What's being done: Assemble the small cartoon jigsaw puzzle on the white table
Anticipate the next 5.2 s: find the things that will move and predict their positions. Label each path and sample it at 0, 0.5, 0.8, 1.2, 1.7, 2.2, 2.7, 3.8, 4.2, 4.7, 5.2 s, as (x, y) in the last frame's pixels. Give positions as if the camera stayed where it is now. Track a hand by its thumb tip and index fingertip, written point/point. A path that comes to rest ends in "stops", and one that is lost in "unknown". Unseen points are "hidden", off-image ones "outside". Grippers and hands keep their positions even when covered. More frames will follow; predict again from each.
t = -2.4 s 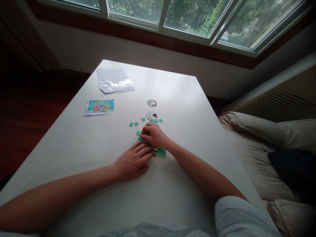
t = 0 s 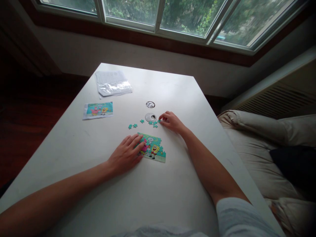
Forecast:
left hand: (141, 154)/(146, 144) (144, 169)/(151, 164) stops
right hand: (161, 122)/(159, 121) (159, 121)/(157, 120) (158, 124)/(156, 122) (157, 125)/(155, 124) (157, 126)/(157, 125) (158, 125)/(155, 125) (156, 126)/(155, 126) (147, 121)/(144, 120) (145, 122)/(141, 120) (142, 125)/(143, 123) (143, 128)/(144, 125)

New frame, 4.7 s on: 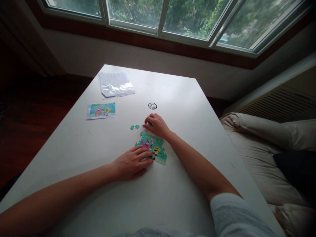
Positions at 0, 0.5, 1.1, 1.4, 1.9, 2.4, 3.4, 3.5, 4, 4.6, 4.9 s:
partly assembled cartoon jigsaw puzzle: (151, 147) (151, 147) (145, 153) (143, 152) (142, 151) stops
small teal jigsaw piece: (145, 125) (146, 126) (142, 134) (142, 136) (141, 135) (142, 134) hidden hidden hidden hidden hidden
left hand: (146, 169)/(153, 163) (145, 170)/(153, 163) (145, 161)/(146, 160) (145, 161)/(145, 158) (145, 160)/(147, 157) stops
right hand: (144, 126)/(146, 124) (145, 129)/(146, 126) (143, 135)/(141, 134) (143, 134)/(141, 134) (142, 134)/(140, 134) (141, 133)/(142, 132) (160, 120)/(156, 120) (159, 122)/(155, 122) (163, 126)/(161, 126) (158, 124)/(162, 126) (165, 122)/(163, 119)

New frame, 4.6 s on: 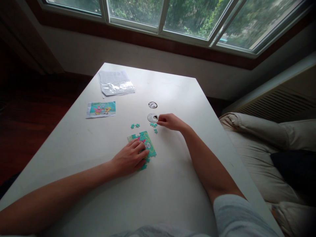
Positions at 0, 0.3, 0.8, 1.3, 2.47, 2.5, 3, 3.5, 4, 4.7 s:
small teal jigsaw piece: (132, 126) (132, 126) (132, 126) (132, 126) (137, 130) (137, 130) (139, 135) (139, 135) hidden hidden
left hand: (144, 160)/(148, 155) (145, 160)/(148, 155) (145, 160)/(148, 155) (145, 160)/(148, 155) (145, 161)/(149, 156) (145, 161)/(149, 156) (145, 161)/(148, 156) (145, 161)/(148, 156) (145, 162)/(149, 156) (136, 143)/(139, 137)
right hand: (159, 123)/(162, 125) (165, 121)/(163, 118) (161, 119)/(160, 119) (153, 123)/(150, 123) (140, 130)/(140, 130) (141, 130)/(141, 130) (140, 134)/(139, 134) (140, 134)/(140, 133) (147, 123)/(147, 125) (153, 121)/(153, 122)

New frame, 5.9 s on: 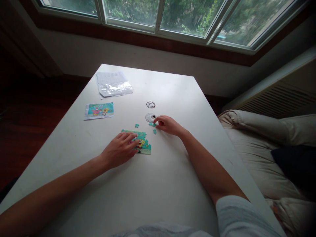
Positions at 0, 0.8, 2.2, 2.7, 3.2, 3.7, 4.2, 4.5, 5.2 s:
partly assembled cartoon jigsaw puzzle: (135, 142) (130, 138) (129, 139) (129, 139) (130, 139) (133, 139) stops
small teal jigsaw piece: (137, 125) (137, 125) (137, 125) (137, 125) (137, 125) (138, 125) (144, 128) stops
left hand: (135, 148)/(139, 142) (138, 153)/(144, 147) (137, 153)/(143, 148) (137, 153)/(143, 148) (137, 154)/(143, 148) (140, 154)/(146, 148) stops
right hand: (158, 127)/(155, 124) (156, 125)/(154, 123) (163, 126)/(161, 124) (161, 127)/(161, 124) (159, 122)/(157, 121) (144, 128)/(138, 124) (146, 128)/(143, 127) (146, 129)/(143, 127) (146, 130)/(146, 129)

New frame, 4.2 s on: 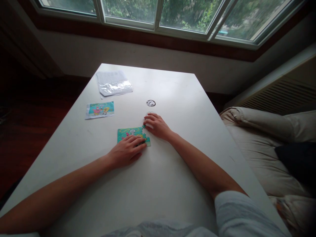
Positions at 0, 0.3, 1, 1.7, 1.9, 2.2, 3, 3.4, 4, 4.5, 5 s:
right hand: (147, 127)/(144, 125) (147, 127)/(143, 125) (146, 129)/(147, 127) (155, 118)/(155, 119) (157, 118)/(155, 118) (159, 121)/(155, 121) (155, 124)/(156, 123) (155, 129)/(155, 127) (153, 128)/(152, 126) (151, 124)/(150, 122) (148, 126)/(147, 124)

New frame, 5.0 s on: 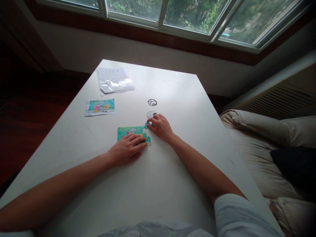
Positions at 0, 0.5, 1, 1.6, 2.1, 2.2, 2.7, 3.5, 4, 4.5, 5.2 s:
small teal jigsaw piece: (147, 124) (147, 123) (148, 124) (143, 133) (143, 132) (143, 132) hidden hidden hidden hidden hidden
left hand: (140, 152)/(147, 146) (141, 151)/(147, 145) (140, 149)/(146, 145) stops
right hand: (149, 125)/(148, 123) (149, 124)/(149, 123) (149, 124)/(150, 124) (144, 133)/(145, 133) (143, 132)/(144, 132) (143, 132)/(145, 132) (150, 123)/(148, 125) (147, 129)/(146, 127) (147, 129)/(146, 126) (148, 128)/(148, 126) (145, 129)/(142, 127)

